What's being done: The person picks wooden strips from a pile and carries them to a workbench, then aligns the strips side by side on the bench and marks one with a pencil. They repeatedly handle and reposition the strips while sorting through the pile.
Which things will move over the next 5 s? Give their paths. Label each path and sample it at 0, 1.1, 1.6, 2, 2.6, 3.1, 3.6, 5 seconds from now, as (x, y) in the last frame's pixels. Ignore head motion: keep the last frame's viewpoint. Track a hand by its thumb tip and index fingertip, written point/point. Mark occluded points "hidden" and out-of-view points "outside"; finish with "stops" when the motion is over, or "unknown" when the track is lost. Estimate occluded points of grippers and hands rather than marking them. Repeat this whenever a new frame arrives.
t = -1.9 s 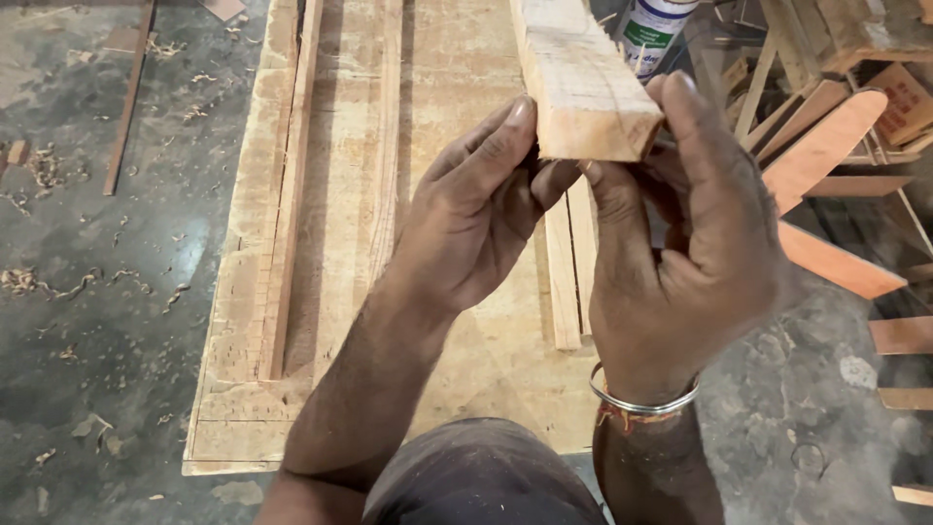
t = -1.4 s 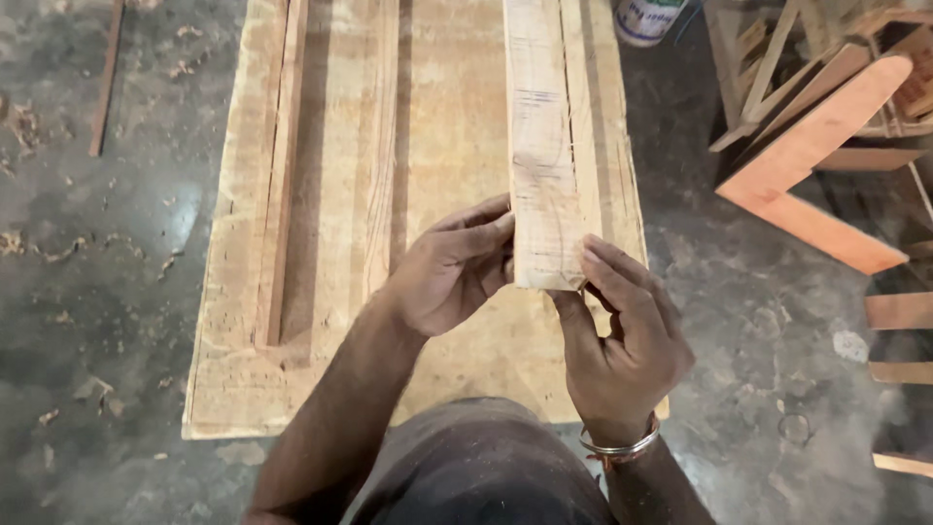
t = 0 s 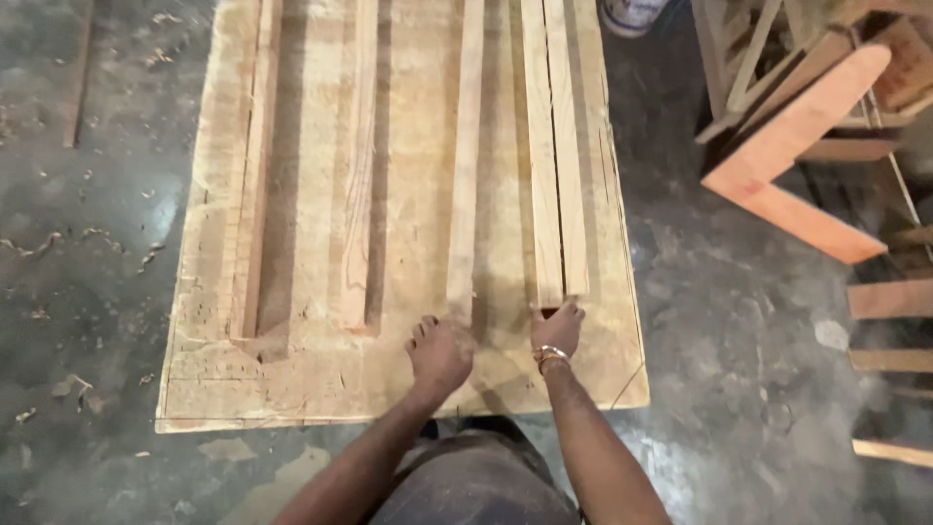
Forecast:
pale wooden strip with splintered edge: (542, 153) (612, 97) (566, 210) (606, 176) (663, 160) (638, 166) (647, 164) (702, 27)
plain pale wooden strip: (566, 146) (566, 146) (566, 146) (567, 137) (703, 85) (692, 79) (723, 100) (769, 204)
left hand: (469, 343)/(450, 330) (582, 200)/(641, 181) (499, 271)/(516, 286) (489, 309)/(499, 314) (500, 275)/(514, 283) (493, 275)/(506, 284) (495, 279)/(507, 288) (730, 97)/(781, 102)
right hand: (530, 303)/(567, 298) (661, 269)/(735, 243) (588, 251)/(610, 244) (556, 274)/(583, 269) (673, 222)/(845, 223) (677, 201)/(831, 219) (737, 199)/(849, 238) (790, 264)/(877, 277)

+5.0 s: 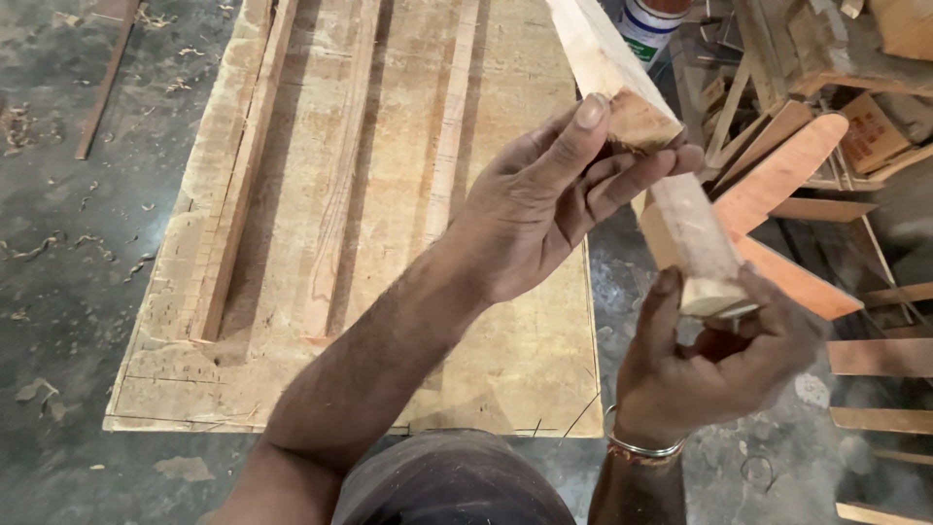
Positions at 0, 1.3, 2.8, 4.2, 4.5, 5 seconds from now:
pale wooden strip with splintered edge: (609, 70) (459, 212) (451, 193) (467, 58) stops
plain pale wooden strip: (685, 230) (515, 218) stops
blue pencil: hidden hidden hidden (496, 101) (496, 126) (484, 191)
left hand: (585, 114)/(640, 124) (477, 401)/(481, 403) (450, 415)/(448, 416) (478, 302)/(483, 267) stops
right hand: (667, 270)/(741, 285) (516, 521)/(517, 523) (549, 472)/(548, 472) (496, 101)/(496, 95) (498, 133)/(496, 129) (487, 196)/(485, 190)

